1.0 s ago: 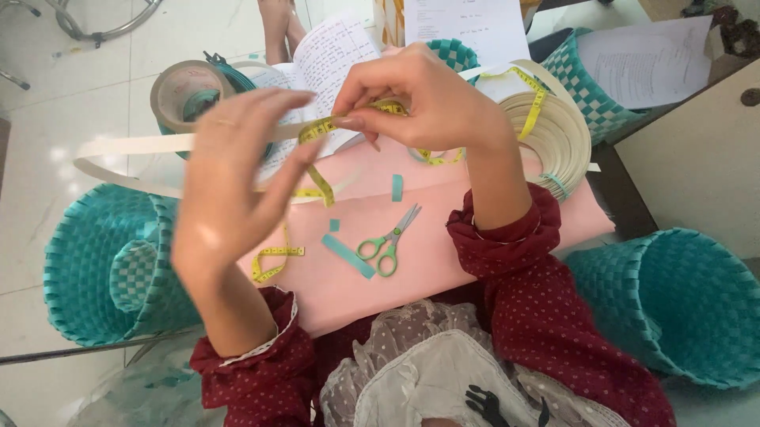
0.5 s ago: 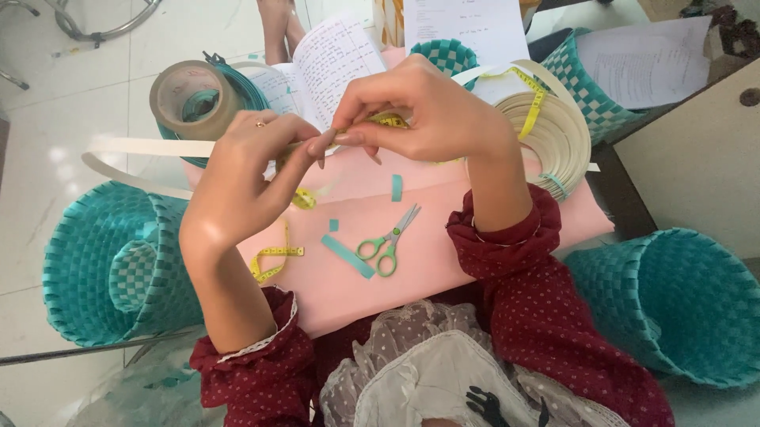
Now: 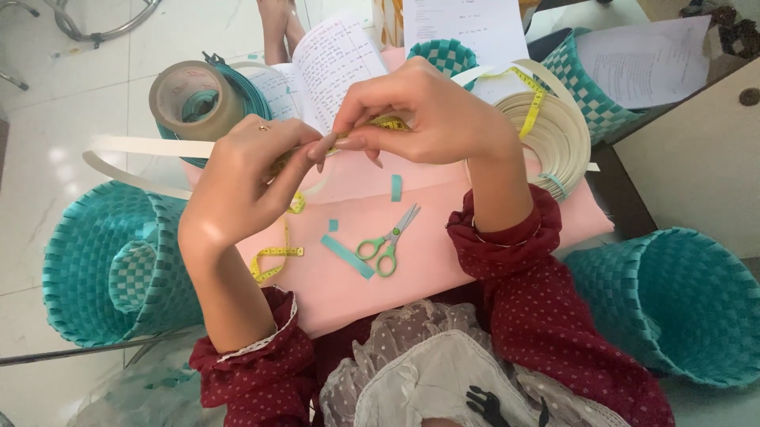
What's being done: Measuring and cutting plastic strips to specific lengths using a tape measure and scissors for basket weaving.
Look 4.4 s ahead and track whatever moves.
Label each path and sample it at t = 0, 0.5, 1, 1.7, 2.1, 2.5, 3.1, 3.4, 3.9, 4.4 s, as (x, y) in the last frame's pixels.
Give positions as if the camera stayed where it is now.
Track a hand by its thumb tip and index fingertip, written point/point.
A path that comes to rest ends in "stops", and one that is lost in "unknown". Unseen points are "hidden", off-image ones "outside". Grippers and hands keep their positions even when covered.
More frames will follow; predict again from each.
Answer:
yellow tape measure: (335, 141) (325, 149) (321, 150) (322, 155) (341, 144) (335, 149) (342, 149) (342, 152) (343, 147) (339, 138)
cream plastic strip: (196, 148) (277, 157) (266, 159) (275, 168) (275, 169) (285, 165) (279, 167) (280, 168) (338, 140) (332, 132)
left hand: (316, 156)/(319, 159) (296, 174)/(292, 159) (282, 182)/(280, 149) (329, 174)/(330, 170) (321, 161)/(329, 169) (324, 170)/(326, 167) (319, 167)/(327, 162) (321, 163)/(326, 163) (318, 161)/(321, 164) (313, 153)/(320, 158)
right hand: (350, 146)/(347, 137) (362, 139)/(357, 135) (364, 137)/(363, 134) (357, 152)/(349, 148) (355, 147)/(348, 143) (356, 154)/(347, 146) (356, 155)/(344, 147) (354, 162)/(341, 147) (340, 245)/(338, 234) (373, 269)/(362, 264)

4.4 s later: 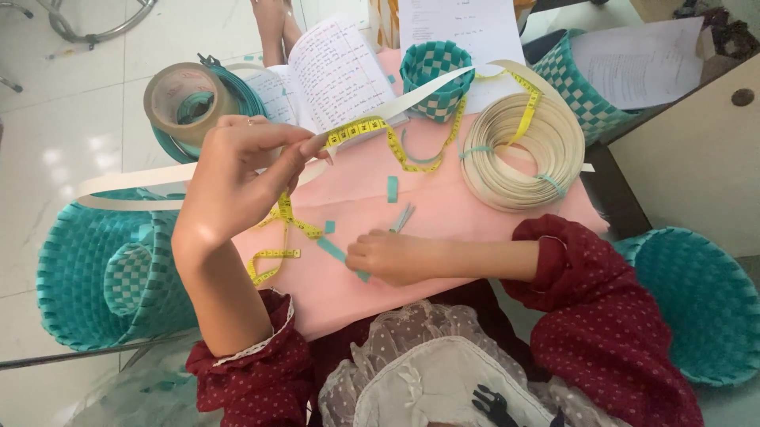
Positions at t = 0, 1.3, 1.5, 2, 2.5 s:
yellow tape measure: (340, 136) (333, 126) (328, 127) (324, 123) (318, 120)
cream plastic strip: (332, 130) (333, 118) (329, 117) (327, 112) (325, 106)
green-handled scissors: (395, 229) (379, 248) stops
left hand: (314, 151)/(320, 156) (310, 136)/(317, 149) (306, 139)/(312, 147) (305, 134)/(309, 144) (296, 134)/(302, 144)
right hand: (371, 268)/(361, 263) (390, 259)/(389, 243) (387, 274)/(382, 249) (403, 263)/(392, 245) (400, 264)/(382, 243)

